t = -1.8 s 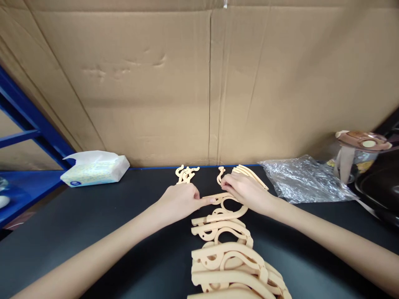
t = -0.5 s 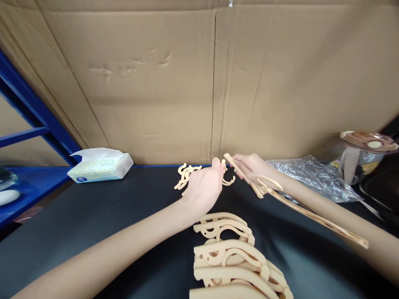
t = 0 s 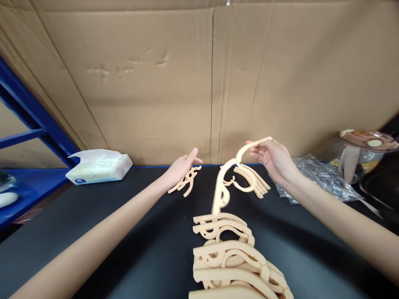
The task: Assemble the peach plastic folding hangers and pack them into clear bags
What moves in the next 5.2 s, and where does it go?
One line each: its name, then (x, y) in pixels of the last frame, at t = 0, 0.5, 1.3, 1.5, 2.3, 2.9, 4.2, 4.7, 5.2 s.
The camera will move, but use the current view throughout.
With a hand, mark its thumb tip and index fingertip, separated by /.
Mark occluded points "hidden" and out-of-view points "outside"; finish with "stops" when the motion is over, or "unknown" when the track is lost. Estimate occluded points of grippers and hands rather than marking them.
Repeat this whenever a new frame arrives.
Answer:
peach folding hanger: (234, 164) (212, 157) (205, 184) (198, 186) (224, 176) (234, 161) (241, 163) (227, 165) (223, 162)
left hand: (197, 153)/(200, 167) (211, 163)/(215, 162) (220, 177)/(217, 181) (216, 162)/(210, 178) (216, 166)/(218, 173) (221, 167)/(219, 180) (225, 184)/(227, 182) (215, 162)/(217, 164) (215, 163)/(213, 164)
right hand: (256, 142)/(260, 144) (238, 161)/(241, 159) (236, 162)/(234, 173) (253, 159)/(254, 164) (226, 171)/(224, 171) (238, 161)/(233, 160) (257, 143)/(260, 140) (242, 159)/(234, 157) (241, 156)/(233, 149)

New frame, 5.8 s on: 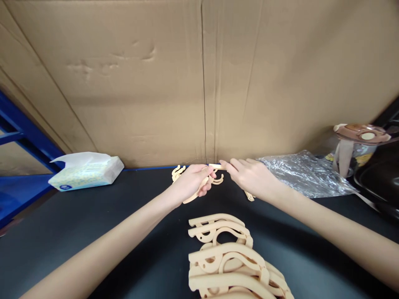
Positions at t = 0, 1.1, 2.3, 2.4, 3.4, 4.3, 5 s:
peach folding hanger: (221, 227) (221, 227) (221, 227) (221, 227) (222, 219) (250, 193) (226, 164)
left hand: (213, 167)/(214, 177) (185, 165)/(180, 167) (202, 222)/(203, 204) (201, 234)/(203, 212) (202, 205)/(199, 210) (209, 152)/(207, 166) (190, 154)/(193, 164)
right hand: (234, 170)/(223, 163) (261, 158)/(266, 155) (261, 168)/(253, 162) (260, 167)/(253, 161) (216, 217)/(218, 214) (230, 160)/(225, 161) (245, 141)/(249, 143)

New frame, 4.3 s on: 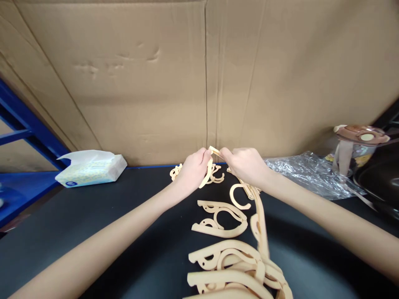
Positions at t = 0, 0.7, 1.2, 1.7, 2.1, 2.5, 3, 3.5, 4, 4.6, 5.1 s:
peach folding hanger: (251, 191) (227, 163) (207, 160) (201, 165) (200, 176) (206, 180) (216, 174) (226, 159) (275, 182) (222, 155) (218, 164)
left hand: (211, 151)/(209, 164) (193, 153)/(195, 163) (203, 172)/(204, 163) (210, 173)/(211, 177) (212, 169)/(205, 183) (218, 174)/(196, 175) (217, 173)/(209, 176) (213, 160)/(212, 177) (219, 171)/(217, 183) (214, 158)/(220, 168) (217, 165)/(217, 173)
right hand: (231, 159)/(226, 160) (246, 141)/(249, 143) (225, 170)/(226, 158) (228, 167)/(219, 163) (257, 154)/(252, 153) (260, 172)/(254, 169) (242, 162)/(241, 167) (232, 155)/(228, 157) (239, 152)/(238, 161) (241, 148)/(243, 144) (231, 166)/(227, 165)

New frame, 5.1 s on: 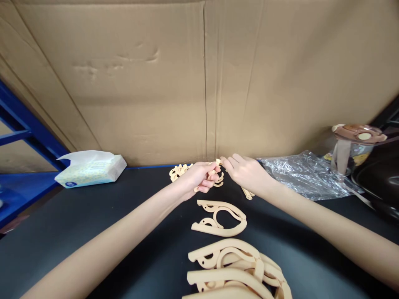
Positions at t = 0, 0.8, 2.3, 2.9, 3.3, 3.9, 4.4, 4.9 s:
peach folding hanger: (223, 218) (223, 218) (230, 209) (247, 190) (261, 175) (206, 158) (202, 175) (194, 186)
left hand: (217, 164)/(216, 172) (183, 158)/(184, 166) (211, 190)/(212, 195) (206, 152)/(206, 169) (192, 154)/(189, 167) (208, 164)/(212, 164) (212, 185)/(215, 174) (214, 165)/(205, 178)
right hand: (231, 165)/(226, 165) (266, 151)/(263, 149) (233, 190)/(228, 184) (228, 159)/(223, 160) (235, 144)/(233, 151) (231, 158)/(238, 155) (235, 171)/(227, 170) (245, 168)/(242, 162)

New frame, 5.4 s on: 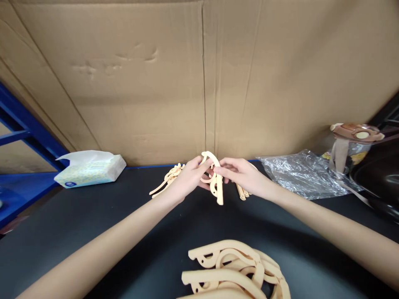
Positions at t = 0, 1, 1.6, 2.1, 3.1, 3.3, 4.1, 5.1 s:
peach folding hanger: (214, 173) (253, 178) (212, 159) (221, 163) hidden hidden hidden hidden
peach folding hanger: (227, 253) (227, 253) (227, 253) (227, 253) (227, 253) (227, 253) (236, 186) (251, 187)
left hand: (216, 158)/(213, 170) (216, 161)/(212, 172) (208, 156)/(213, 163) (222, 163)/(217, 177) (204, 274)/(205, 255) (206, 236)/(205, 239) (208, 156)/(208, 163) (217, 167)/(213, 182)
right hand: (218, 165)/(216, 174) (242, 145)/(236, 148) (233, 158)/(238, 162) (232, 165)/(229, 172) (257, 179)/(246, 180) (236, 220)/(229, 211) (226, 159)/(224, 158) (224, 167)/(228, 176)

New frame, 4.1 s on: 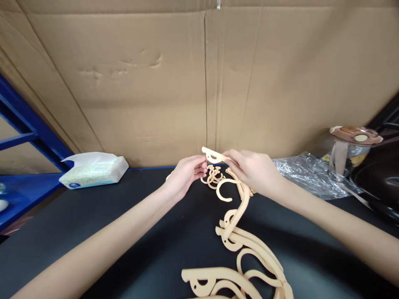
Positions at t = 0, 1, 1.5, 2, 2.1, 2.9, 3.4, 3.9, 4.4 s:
peach folding hanger: (237, 187) (252, 189) (268, 179) (203, 152) (203, 156) (198, 176) (215, 176) (224, 160) (256, 154)
left hand: (210, 158)/(210, 165) (219, 169)/(215, 183) (186, 164)/(181, 170) (209, 161)/(212, 157) (211, 163)/(213, 156) (206, 165)/(207, 170) (223, 176)/(212, 184) (216, 160)/(209, 178) (214, 164)/(208, 175)
right hand: (227, 160)/(225, 160) (226, 168)/(229, 177) (248, 137)/(246, 144) (235, 155)/(240, 150) (232, 161)/(230, 153) (254, 164)/(251, 161) (224, 168)/(223, 174) (239, 159)/(229, 159) (244, 142)/(240, 146)

